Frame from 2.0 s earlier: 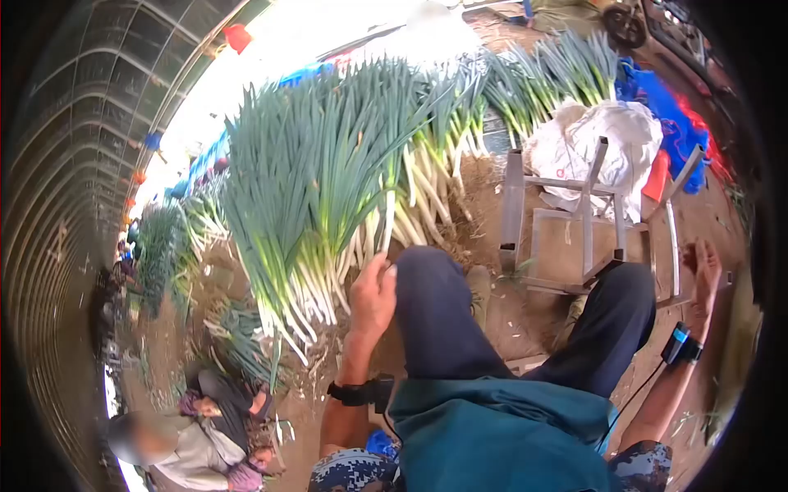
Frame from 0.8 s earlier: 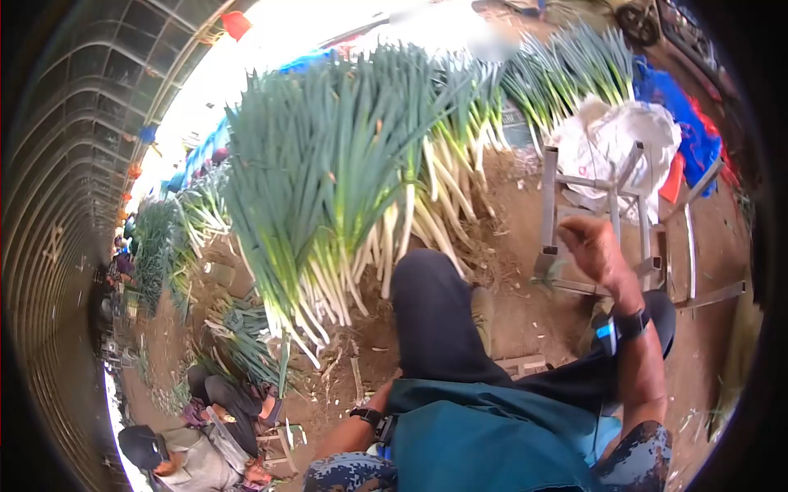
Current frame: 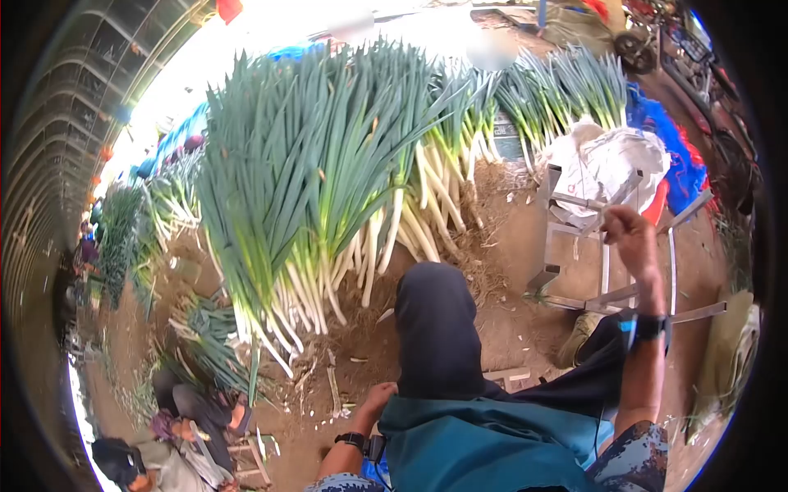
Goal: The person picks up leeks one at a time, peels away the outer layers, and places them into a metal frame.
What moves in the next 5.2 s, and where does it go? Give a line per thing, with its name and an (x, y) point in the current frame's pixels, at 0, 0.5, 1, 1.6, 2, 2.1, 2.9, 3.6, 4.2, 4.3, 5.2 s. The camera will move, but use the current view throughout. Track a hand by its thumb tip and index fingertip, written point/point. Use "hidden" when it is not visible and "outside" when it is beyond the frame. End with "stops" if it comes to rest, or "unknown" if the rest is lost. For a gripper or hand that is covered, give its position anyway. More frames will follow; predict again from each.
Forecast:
thick leek with long roots: hidden hidden hidden hidden hidden hidden hidden (292, 264) (257, 266) (257, 271) (437, 296)
left hand: (399, 382)/(404, 385) (391, 328)/(393, 326) (405, 349)/(408, 350) (414, 322)/(415, 322) (392, 332)/(392, 331) (375, 319)/(376, 321) (317, 291)/(307, 288) (306, 282)/(300, 285) (262, 297)/(260, 302) (262, 311)/(261, 318) (402, 295)/(435, 290)
right hand: (609, 217)/(604, 217) (563, 237)/(566, 235) (675, 209)/(672, 203) (598, 240)/(602, 237) (583, 234)/(586, 234) (582, 227)/(584, 228) (588, 213)/(590, 218) (587, 218)/(589, 221) (567, 198)/(570, 200) (565, 192)/(569, 193) (499, 443)/(504, 402)

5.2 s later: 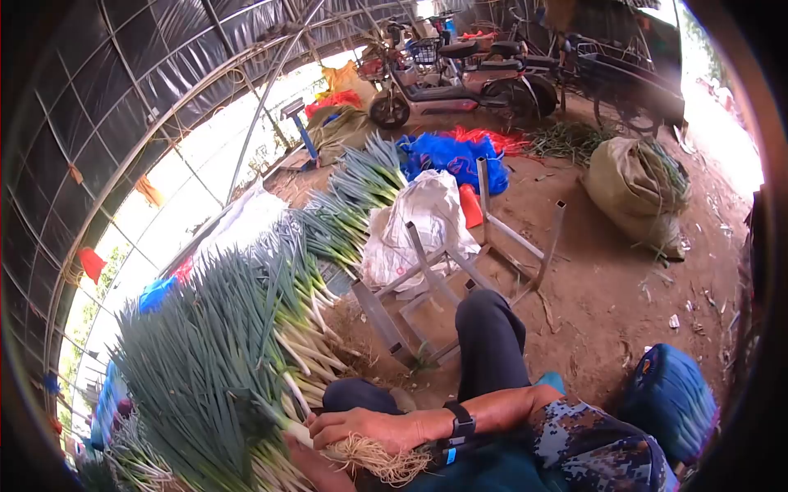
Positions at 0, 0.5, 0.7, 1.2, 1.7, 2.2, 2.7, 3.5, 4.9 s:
thick leek with long roots: (281, 422) (329, 372) (337, 354) (310, 365) (398, 161) (454, 128) (468, 149) (432, 163) (411, 183)
white woven sack: (419, 231) (419, 231) (419, 231) (419, 231) (419, 231) (419, 231) (419, 231) (396, 267) (385, 272)
left hand: (289, 435)/(306, 421) (274, 403)/(277, 384) (283, 393)/(283, 369) (269, 348)/(279, 333) (341, 246)/(346, 240) (330, 295)/(332, 299) (358, 280)/(353, 283) (328, 323)/(323, 318) (366, 462)/(364, 460)
right hand: (346, 470)/(321, 448) (472, 279)/(455, 237) (501, 253)/(493, 255) (445, 356)/(426, 349) (469, 230)/(467, 212) (466, 181)/(465, 175) (465, 189)/(474, 180) (457, 198)/(455, 193) (369, 296)/(356, 286)

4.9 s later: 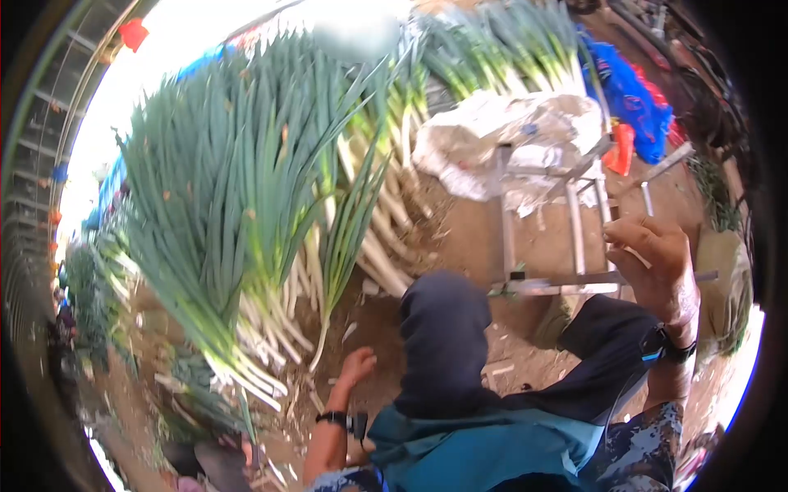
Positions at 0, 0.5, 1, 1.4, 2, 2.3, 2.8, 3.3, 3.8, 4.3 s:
thin leek: (332, 289) (330, 295) (391, 292) (416, 278) (431, 277) (435, 270) stops
large leek with long white stalk: hidden hidden hidden hidden (355, 234) (355, 234) (349, 223) (346, 230) (379, 274) (383, 267)
thick leek with broad leaves: hidden hidden hidden hidden hidden hidden hidden hidden (344, 248) (348, 225)
left hand: (374, 359)/(372, 351) (328, 323)/(321, 319) (392, 323)/(388, 317) (408, 308)/(405, 298) (423, 303)/(421, 292) (399, 281)/(391, 284) (399, 277)/(399, 283) (395, 297)/(397, 307) (432, 364)/(431, 371) (359, 287)/(356, 284)
right hand: (614, 255)/(614, 228) (567, 228)/(562, 214) (568, 231)/(569, 219) (575, 238)/(576, 226) (564, 241)/(564, 229) (557, 245)/(558, 235) (567, 256)/(570, 247) (548, 264)/(559, 256) (515, 252)/(513, 233) (515, 265)/(513, 252)

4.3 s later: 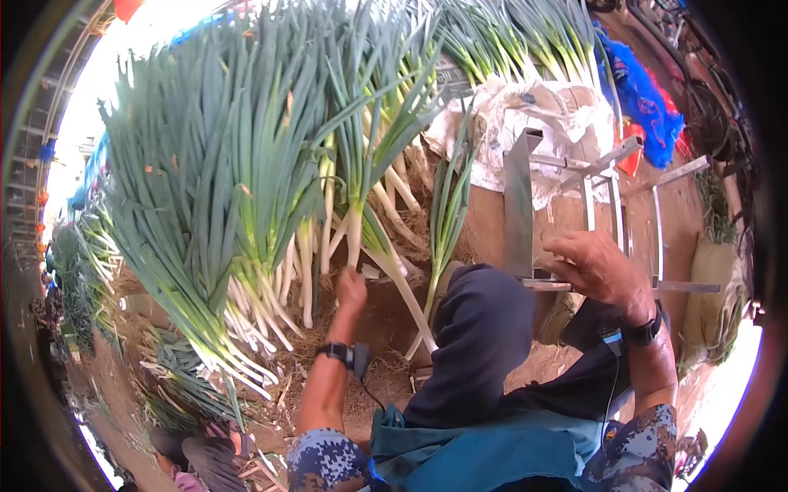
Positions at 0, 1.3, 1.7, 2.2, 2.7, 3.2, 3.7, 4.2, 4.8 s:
thick leek with broad leaves: (357, 207) (392, 164) (459, 90) (459, 121) stops
leek with bent leaves: hidden hidden (384, 181) (362, 199) (372, 194) (404, 83) (426, 59) (456, 136) (456, 136)
left hand: (360, 273)/(356, 270) (413, 291)/(405, 258) (483, 134)/(474, 117) (355, 211)/(350, 200) (378, 199)/(373, 186) (428, 88)/(428, 77) (473, 63)/(459, 45) (403, 220)/(406, 218) (428, 331)/(423, 330)
right hand: (554, 267)/(553, 252) (601, 240)/(602, 227) (608, 240)/(612, 228) (594, 237)/(597, 219) (583, 245)/(587, 233) (601, 252)/(606, 243) (613, 251)/(612, 239) (604, 252)/(605, 237) (584, 266)/(582, 247)

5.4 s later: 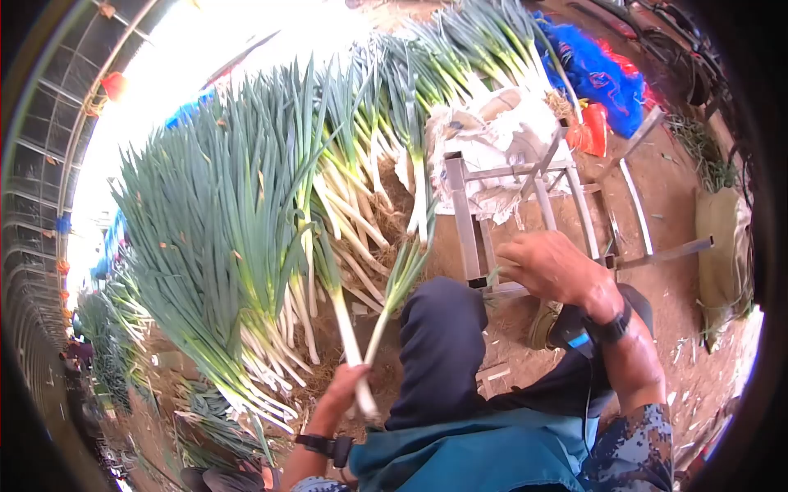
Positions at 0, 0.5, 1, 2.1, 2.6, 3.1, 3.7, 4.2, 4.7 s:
thin leek: (389, 305) (369, 370) (397, 161) (277, 308) (277, 308) hidden hidden hidden hidden
large leek with long white stalk: (336, 295) (318, 387) (300, 453) (307, 406) (294, 404) (317, 357) (332, 370) (327, 398) (328, 398)
left hand: (366, 366)/(368, 372) (317, 437)/(347, 442) outside outside/(326, 482) (333, 484)/(321, 474) (332, 407)/(340, 407) (335, 371)/(352, 372) (319, 365)/(347, 359) (313, 340)/(347, 345)
right hand: (508, 271)/(512, 260) (398, 392)/(358, 369) (388, 219)/(389, 201) (289, 338)/(303, 314) (277, 328)/(287, 301) (304, 248)/(299, 240) (330, 253)/(317, 241) (320, 277)/(306, 263) (316, 296)/(295, 283)

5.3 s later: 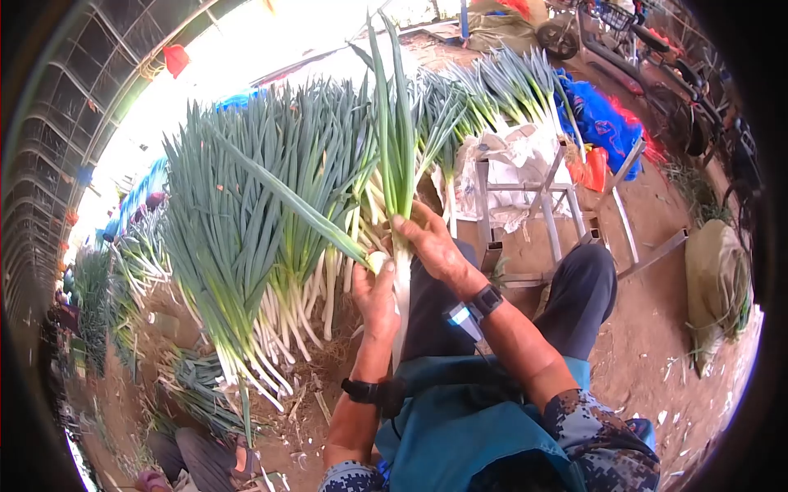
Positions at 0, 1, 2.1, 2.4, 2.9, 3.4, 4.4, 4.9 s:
large leek with long white stalk: (401, 236) (443, 181) (452, 169) (430, 126) (383, 137) (404, 170) (635, 173) (612, 200)
outer leek leaf with white sheath: (345, 244) (201, 427) hidden hidden hidden hidden hidden hidden
left hand: (390, 263)/(377, 247) (202, 435)/(210, 424) (339, 341)/(301, 323) (370, 289)/(374, 280) (345, 294)/(373, 291) (352, 313)/(376, 310) (510, 188)/(510, 189) (512, 183)/(505, 176)
right hand: (400, 218)/(396, 203) (457, 127)/(437, 136) (487, 118)/(454, 125) (417, 153)/(405, 161) (388, 305)/(376, 302) (404, 171)/(389, 185) (665, 166)/(655, 169) (636, 193)/(632, 197)

